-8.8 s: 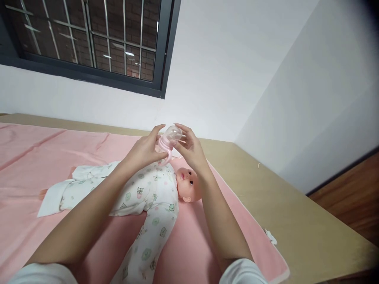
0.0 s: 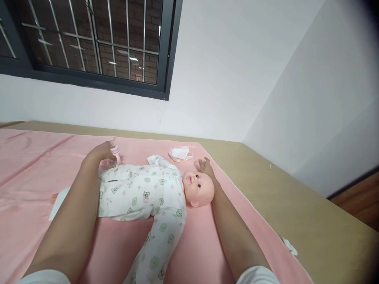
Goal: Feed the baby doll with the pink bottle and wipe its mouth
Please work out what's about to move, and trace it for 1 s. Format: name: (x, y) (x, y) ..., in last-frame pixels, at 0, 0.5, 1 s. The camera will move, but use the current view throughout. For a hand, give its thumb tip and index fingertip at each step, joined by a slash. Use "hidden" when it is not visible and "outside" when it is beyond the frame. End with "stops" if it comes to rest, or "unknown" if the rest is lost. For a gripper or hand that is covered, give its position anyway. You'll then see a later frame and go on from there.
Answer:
left hand: (116, 156)/(113, 149) (131, 140)/(119, 129) (196, 168)/(192, 169)

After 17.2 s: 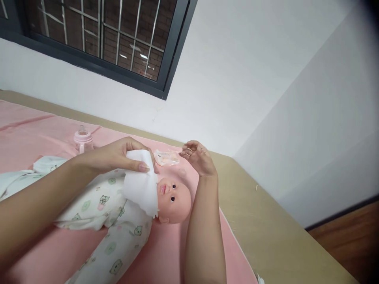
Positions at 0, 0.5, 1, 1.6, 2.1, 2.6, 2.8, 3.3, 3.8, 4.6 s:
white wipe: (142, 183) (151, 200) (151, 199) (154, 192) (156, 187) (157, 188) (157, 188) (156, 187) (153, 202) (152, 206)
left hand: (151, 169)/(150, 171) (161, 194)/(152, 193) (154, 187)/(147, 187) (155, 179)/(155, 183) (155, 174)/(161, 181) (153, 178)/(157, 193) (151, 180)/(155, 194) (155, 175)/(152, 184) (155, 189)/(152, 194) (156, 189)/(149, 191)
right hand: (197, 147)/(187, 144) (175, 161)/(171, 158) (175, 160)/(171, 158) (172, 162)/(170, 160) stops

